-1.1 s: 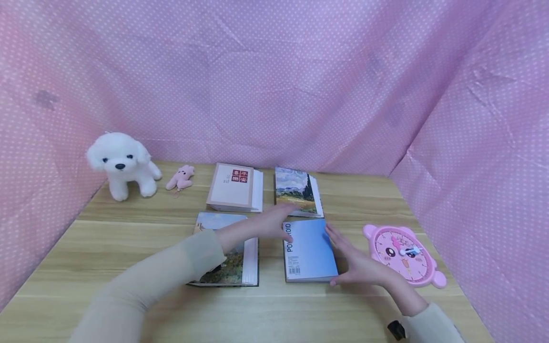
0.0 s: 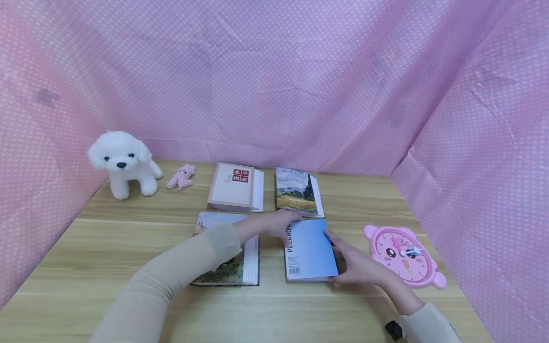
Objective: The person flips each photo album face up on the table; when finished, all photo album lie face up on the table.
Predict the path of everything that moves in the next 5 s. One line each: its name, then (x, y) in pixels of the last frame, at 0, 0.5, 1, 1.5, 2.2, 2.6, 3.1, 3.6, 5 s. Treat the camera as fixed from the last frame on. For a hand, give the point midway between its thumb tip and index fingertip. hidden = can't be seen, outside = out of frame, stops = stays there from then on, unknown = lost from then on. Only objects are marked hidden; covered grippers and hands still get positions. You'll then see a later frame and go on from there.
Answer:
blue Polaroid photo album: (310, 250) (309, 248) (308, 247) (309, 244) (312, 240) (315, 238) (316, 240) (309, 241) (299, 245)
left hand: (297, 234) (296, 233) (299, 230) (302, 222) (301, 217) (303, 214) (303, 216) (300, 221) (286, 223)
right hand: (326, 256) (323, 254) (322, 249) (320, 246) (321, 245) (321, 245) (315, 250) (311, 252) (303, 259)

